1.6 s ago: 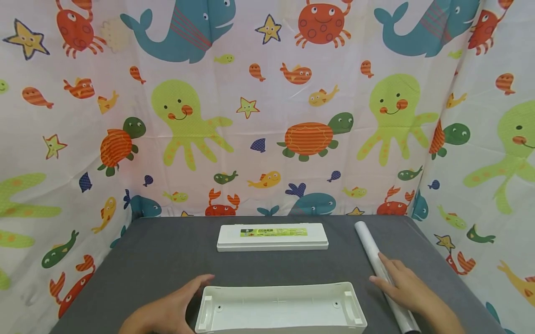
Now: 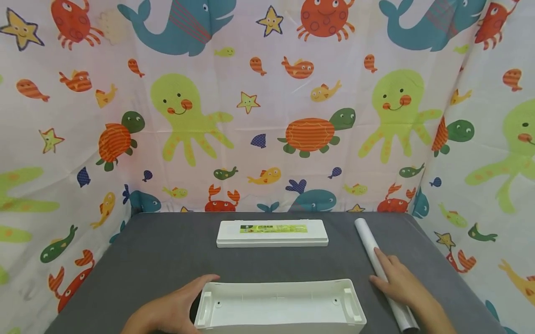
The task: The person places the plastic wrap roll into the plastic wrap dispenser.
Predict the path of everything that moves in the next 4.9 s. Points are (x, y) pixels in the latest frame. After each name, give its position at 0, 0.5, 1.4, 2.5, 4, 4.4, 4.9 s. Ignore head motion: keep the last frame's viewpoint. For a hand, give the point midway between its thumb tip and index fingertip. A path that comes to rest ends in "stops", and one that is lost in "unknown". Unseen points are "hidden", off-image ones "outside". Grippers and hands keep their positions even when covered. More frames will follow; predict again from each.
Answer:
white plastic wrap roll: (383, 270) (383, 270) (383, 271) (384, 270) (384, 261) (385, 260) (386, 257)
right hand: (373, 262) (372, 260) (376, 256) (378, 253) (380, 247) stops

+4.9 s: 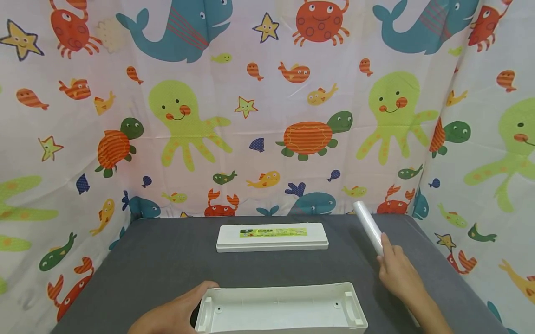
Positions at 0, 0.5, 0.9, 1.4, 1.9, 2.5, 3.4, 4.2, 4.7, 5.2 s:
white plastic wrap roll: (386, 259) (388, 257) (391, 254) (392, 251) (391, 248) (393, 245) (393, 243) stops
right hand: (382, 245) (384, 243) (386, 241) (386, 239) (386, 238) (386, 235) (386, 233) (384, 233) stops

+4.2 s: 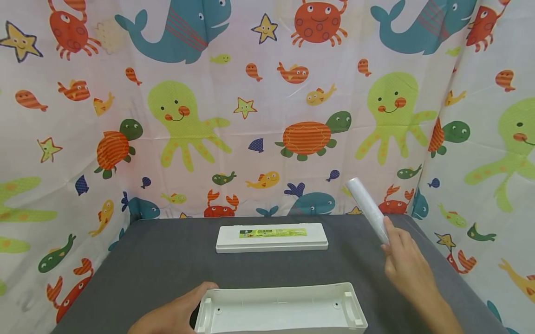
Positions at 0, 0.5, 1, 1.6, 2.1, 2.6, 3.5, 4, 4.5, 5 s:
white plastic wrap roll: (390, 241) (390, 240) (390, 240) (391, 241) (390, 240) (389, 240) (383, 240) (377, 243) (371, 246) (367, 248)
right hand: (384, 233) (382, 232) (380, 233) (380, 234) (379, 234) (375, 234) (374, 241) (368, 244) (364, 247) (361, 249)

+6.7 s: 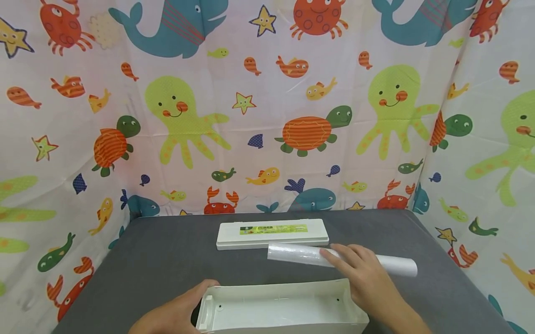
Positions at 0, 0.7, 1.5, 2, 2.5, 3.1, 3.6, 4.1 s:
white plastic wrap roll: (342, 260) (334, 265) (323, 275) (318, 281) (314, 286) (310, 291) (304, 296) (299, 299)
right hand: (338, 260) (328, 266) (317, 277) (310, 284) (305, 290) (295, 306) (289, 309) (284, 312)

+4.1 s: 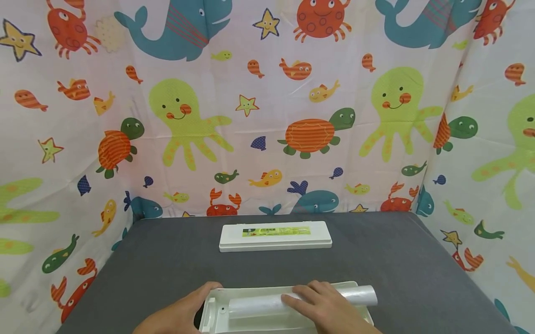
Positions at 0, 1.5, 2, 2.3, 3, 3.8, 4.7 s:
white plastic wrap roll: (303, 302) (292, 305) (289, 305) (287, 306) (285, 307) (284, 308) (283, 311)
right hand: (287, 315) (278, 317) (276, 318) (275, 317) (274, 317) (280, 310) (283, 311)

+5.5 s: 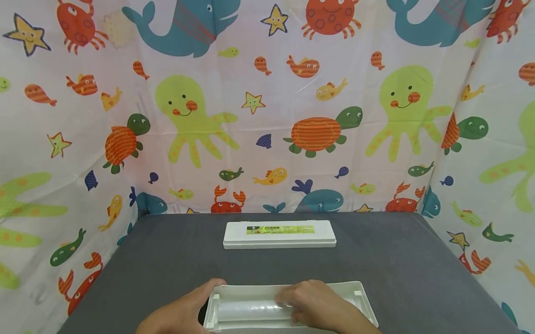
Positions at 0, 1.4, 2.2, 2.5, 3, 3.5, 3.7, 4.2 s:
left hand: (227, 305) (227, 304) (226, 300) (207, 276) (196, 237) (222, 231) (229, 228) (241, 230)
right hand: (288, 309) (313, 303) (333, 262) (340, 254) (346, 237) (335, 230) (330, 228) (320, 227)

